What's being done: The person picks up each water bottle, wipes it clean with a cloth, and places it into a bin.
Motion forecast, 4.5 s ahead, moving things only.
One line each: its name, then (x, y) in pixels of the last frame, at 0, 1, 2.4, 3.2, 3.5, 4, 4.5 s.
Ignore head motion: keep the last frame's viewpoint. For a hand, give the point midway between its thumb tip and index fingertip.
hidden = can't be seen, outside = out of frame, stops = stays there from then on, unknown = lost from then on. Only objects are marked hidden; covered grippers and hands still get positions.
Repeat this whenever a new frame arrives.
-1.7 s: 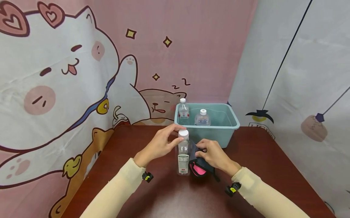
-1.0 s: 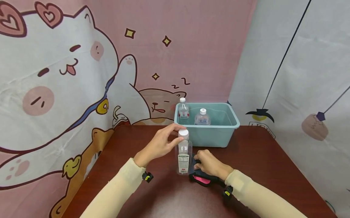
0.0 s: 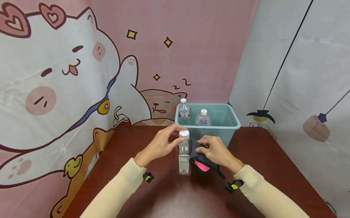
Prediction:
dark gray and pink cloth: (201, 159) (197, 152) (202, 175) (201, 163) (200, 156) (199, 153) (205, 149)
right hand: (198, 148) (194, 139) (199, 167) (199, 151) (196, 144) (196, 141) (204, 137)

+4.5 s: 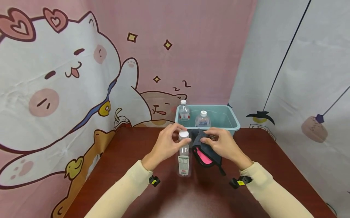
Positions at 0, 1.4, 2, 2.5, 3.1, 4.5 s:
dark gray and pink cloth: (205, 150) (197, 152) (193, 156) (199, 168) (199, 175) (194, 150)
right hand: (204, 138) (196, 137) (192, 145) (196, 159) (196, 170) (192, 138)

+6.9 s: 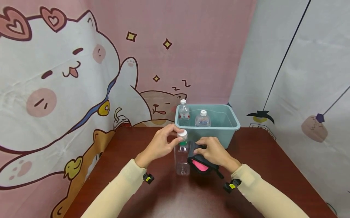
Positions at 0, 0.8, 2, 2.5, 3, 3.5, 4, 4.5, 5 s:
dark gray and pink cloth: (200, 160) (194, 152) (201, 171) (202, 173) (201, 167) (202, 154) (198, 151) (203, 154) (210, 157)
right hand: (197, 149) (191, 141) (195, 162) (195, 164) (196, 156) (196, 144) (193, 140) (199, 142) (208, 146)

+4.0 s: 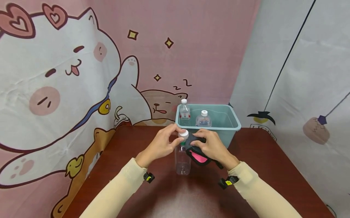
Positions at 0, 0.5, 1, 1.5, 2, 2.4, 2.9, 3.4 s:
tall clear plastic bottle with white cap and green sticker: (183, 154) (183, 153) (182, 151) (180, 132) (181, 100) (186, 105) (189, 119) (189, 120)
dark gray and pink cloth: (199, 151) (204, 154) (211, 158) (214, 160) (215, 161) stops
left hand: (188, 137) (189, 138) (188, 132) (183, 106) (181, 75) (189, 85) (193, 104) (193, 109)
right hand: (194, 140) (200, 143) (208, 147) (211, 150) (212, 151) (214, 151) stops

